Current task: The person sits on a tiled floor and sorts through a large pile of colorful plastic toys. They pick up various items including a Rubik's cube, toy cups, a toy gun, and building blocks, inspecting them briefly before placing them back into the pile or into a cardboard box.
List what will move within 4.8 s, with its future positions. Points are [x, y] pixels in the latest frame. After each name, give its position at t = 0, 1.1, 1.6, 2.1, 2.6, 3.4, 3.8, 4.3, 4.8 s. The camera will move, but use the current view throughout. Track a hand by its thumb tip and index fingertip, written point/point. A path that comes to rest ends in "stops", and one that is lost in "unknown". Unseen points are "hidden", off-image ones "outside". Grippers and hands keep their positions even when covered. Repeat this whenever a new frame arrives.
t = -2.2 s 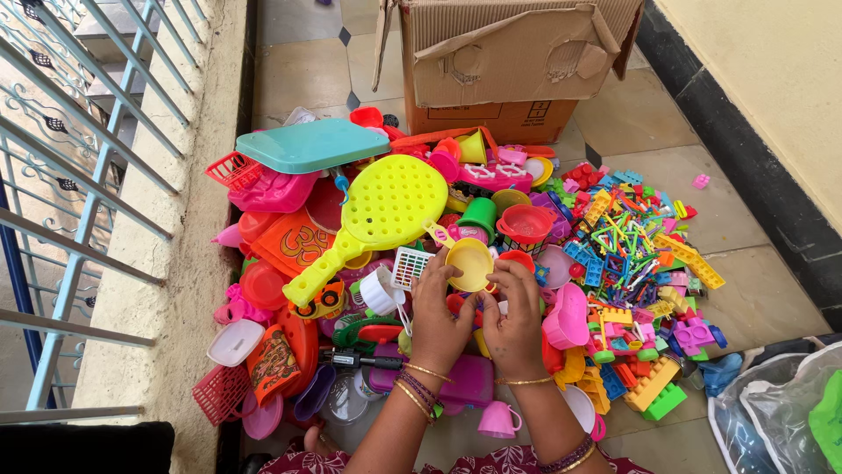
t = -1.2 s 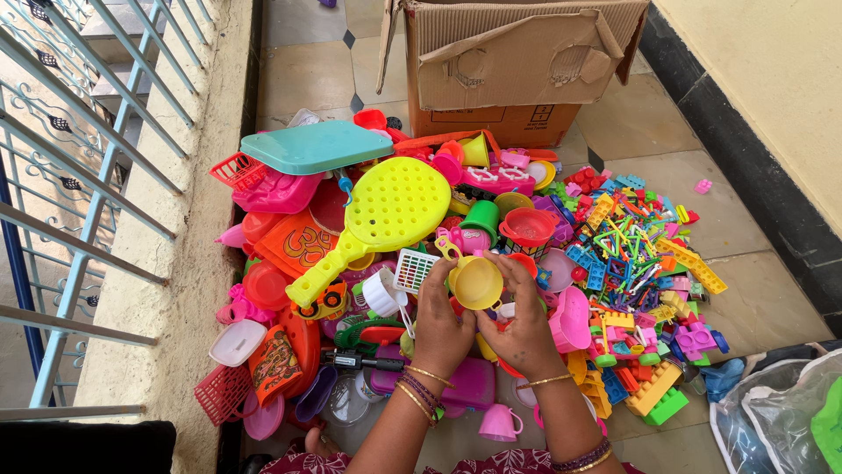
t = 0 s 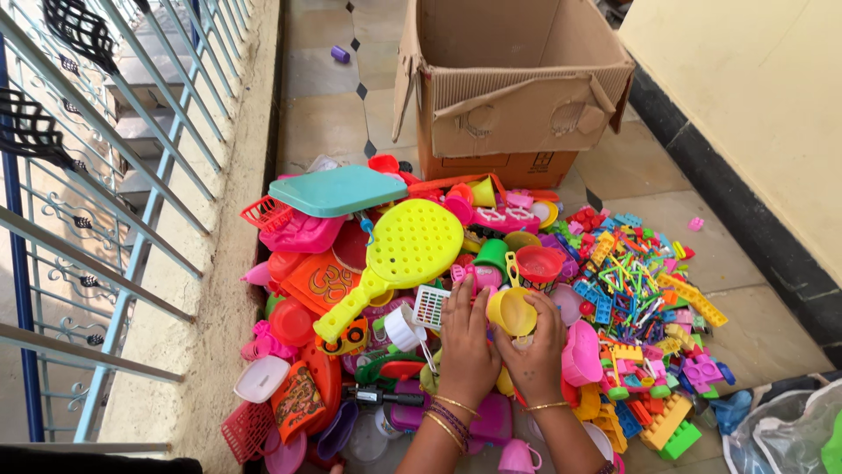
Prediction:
small red-orange toy cup: [531, 297] [531, 297] [531, 297] [504, 301] [458, 296] [475, 290] [489, 294] [480, 295] [492, 300]
coral-red toy bowl with handles: [539, 263] [539, 263] [539, 263] [539, 263] [539, 263] [500, 290] [483, 300] stops
left hand: [492, 326]/[484, 287] [475, 309]/[457, 282] [495, 320]/[482, 296] [514, 321]/[491, 282] [483, 302]/[448, 272] [494, 311]/[461, 272] [510, 326]/[460, 267] [511, 335]/[466, 270] [509, 335]/[468, 268]
right hand: [497, 327]/[527, 298] [521, 218]/[525, 214] [538, 320]/[532, 295] [519, 320]/[517, 309] [535, 301]/[559, 259] [507, 322]/[510, 310] [510, 323]/[511, 314] [509, 326]/[508, 312] [511, 323]/[505, 299]

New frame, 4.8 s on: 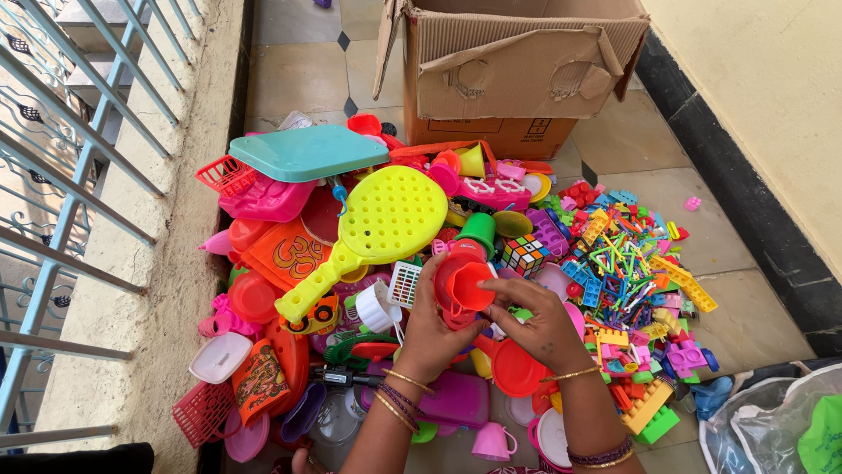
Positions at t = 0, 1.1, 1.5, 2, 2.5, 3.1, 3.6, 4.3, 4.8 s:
small red-orange toy cup: [472, 286] [457, 278] [464, 281] [480, 289] [484, 289] [498, 286] [503, 283] [501, 284] [491, 289]
coral-red toy bowl with handles: [457, 284] [453, 286] [462, 288] [469, 295] [466, 296] [478, 306] [481, 312] [488, 322] [485, 330]
left hand: [487, 328]/[446, 253] [484, 317]/[435, 251] [493, 329]/[444, 253] [495, 327]/[453, 260] [499, 327]/[454, 260] [505, 338]/[468, 266] [512, 342]/[475, 275] [469, 303]/[470, 290] [467, 301]/[459, 291]
right hand: [490, 314]/[485, 288] [477, 307]/[490, 267] [495, 284]/[502, 256] [466, 313]/[485, 263] [464, 312]/[494, 271] [469, 298]/[509, 269] [483, 297]/[507, 268] [503, 288]/[502, 266] [487, 297]/[491, 272]

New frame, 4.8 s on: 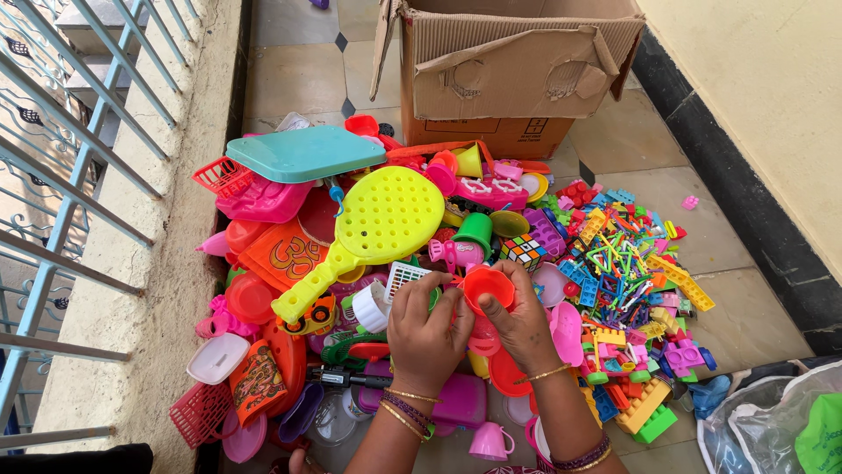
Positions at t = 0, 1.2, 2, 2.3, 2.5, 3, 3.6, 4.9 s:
small red-orange toy cup: [488, 288] [487, 292] [497, 290] [506, 201] outside hidden hidden hidden
coral-red toy bowl with handles: [483, 329] [482, 332] [485, 303] [499, 214] [530, 12] hidden hidden hidden
Rubik's cube: [522, 253] [522, 253] [522, 253] [522, 253] [522, 253] [522, 253] [508, 269] [487, 294]
left hand: [464, 300]/[455, 290] [463, 301]/[453, 289] [439, 281]/[437, 271] [435, 280]/[432, 272] [436, 277]/[434, 270] [431, 281]/[430, 272] [443, 286]/[444, 276] [486, 310]/[464, 259]
right hand: [484, 296]/[488, 271] [482, 307]/[489, 273] [528, 275]/[499, 271] [531, 175]/[503, 180] outside [513, 210]/[522, 204] [514, 297]/[537, 243] [504, 331]/[509, 269]

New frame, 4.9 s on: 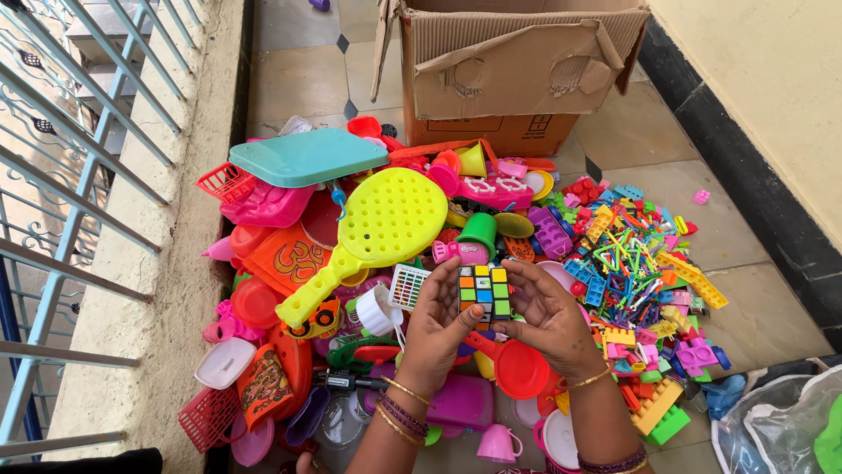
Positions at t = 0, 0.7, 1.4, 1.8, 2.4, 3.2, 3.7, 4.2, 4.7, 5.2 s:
Rubik's cube: [483, 292] [486, 293] [491, 292] [487, 297] [485, 302] [486, 297] [502, 294] [501, 294] [493, 293] [490, 293]
left hand: [481, 309]/[459, 257] [488, 318]/[463, 257] [491, 323]/[472, 254] [485, 328]/[474, 266] [476, 334]/[473, 280] [489, 331]/[468, 261] [505, 333]/[479, 271] [500, 322]/[482, 276] [485, 309]/[471, 274] [477, 306]/[468, 280]
right hand: [501, 330]/[505, 266] [500, 326]/[506, 272] [495, 324]/[510, 261] [493, 324]/[500, 268] [494, 330]/[498, 278] [488, 328]/[512, 276] [485, 321]/[515, 267] [482, 318]/[515, 267] [483, 310]/[513, 269] [485, 319]/[507, 270]

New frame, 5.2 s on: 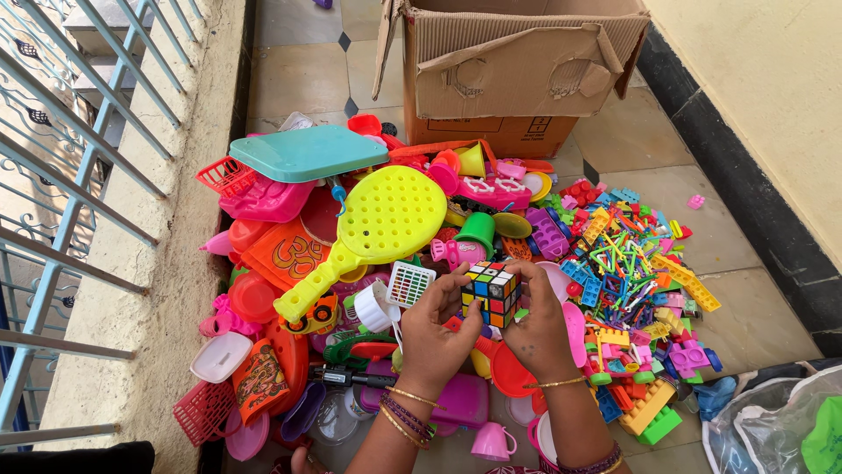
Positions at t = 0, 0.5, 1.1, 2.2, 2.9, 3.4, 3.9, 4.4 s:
left hand: [477, 306]/[468, 280] [477, 307]/[465, 280] [467, 308]/[458, 280] [469, 308]/[448, 273] [474, 309]/[447, 270] [473, 309]/[439, 275] [471, 310]/[439, 282] [465, 309]/[435, 288]

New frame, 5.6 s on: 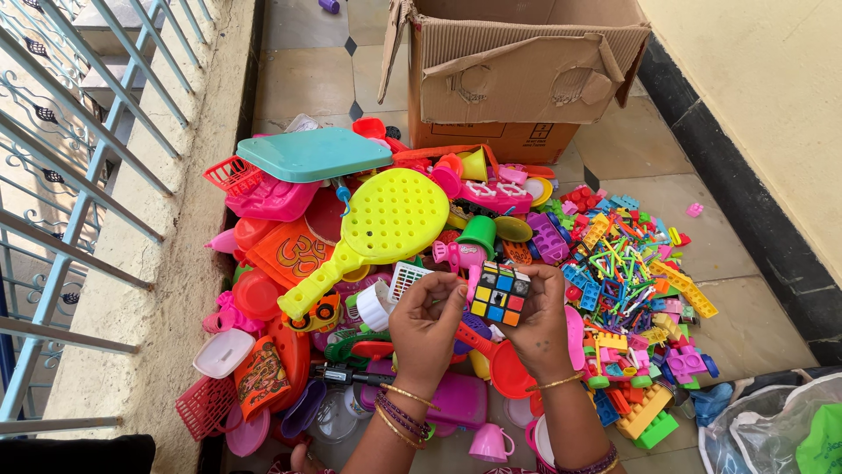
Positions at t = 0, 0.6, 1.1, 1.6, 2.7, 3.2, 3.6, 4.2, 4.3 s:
Rubik's cube: [500, 294] [505, 276] [515, 263] outside hidden hidden hidden hidden hidden
pink toy hair dryer: [466, 258] [466, 258] [466, 258] [466, 258] [466, 258] [462, 262] [502, 285] [492, 289] [494, 294]
small red plastic handle piece: [462, 280] [462, 282] [451, 284] [443, 280] hidden hidden hidden hidden hidden
left hand: [461, 292]/[454, 277] [459, 290]/[452, 280] [438, 290]/[448, 288] [426, 276]/[437, 272] [363, 272]/[367, 267] [396, 275]/[398, 269] [467, 294]/[448, 274] [491, 315]/[477, 271] [489, 318]/[482, 276]
right hand: [482, 313]/[520, 272] [531, 288]/[493, 277] [517, 266]/[507, 260] outside [368, 286]/[356, 265] [459, 294]/[478, 272] [534, 310]/[548, 297] [507, 312]/[514, 287] [497, 318]/[506, 285]

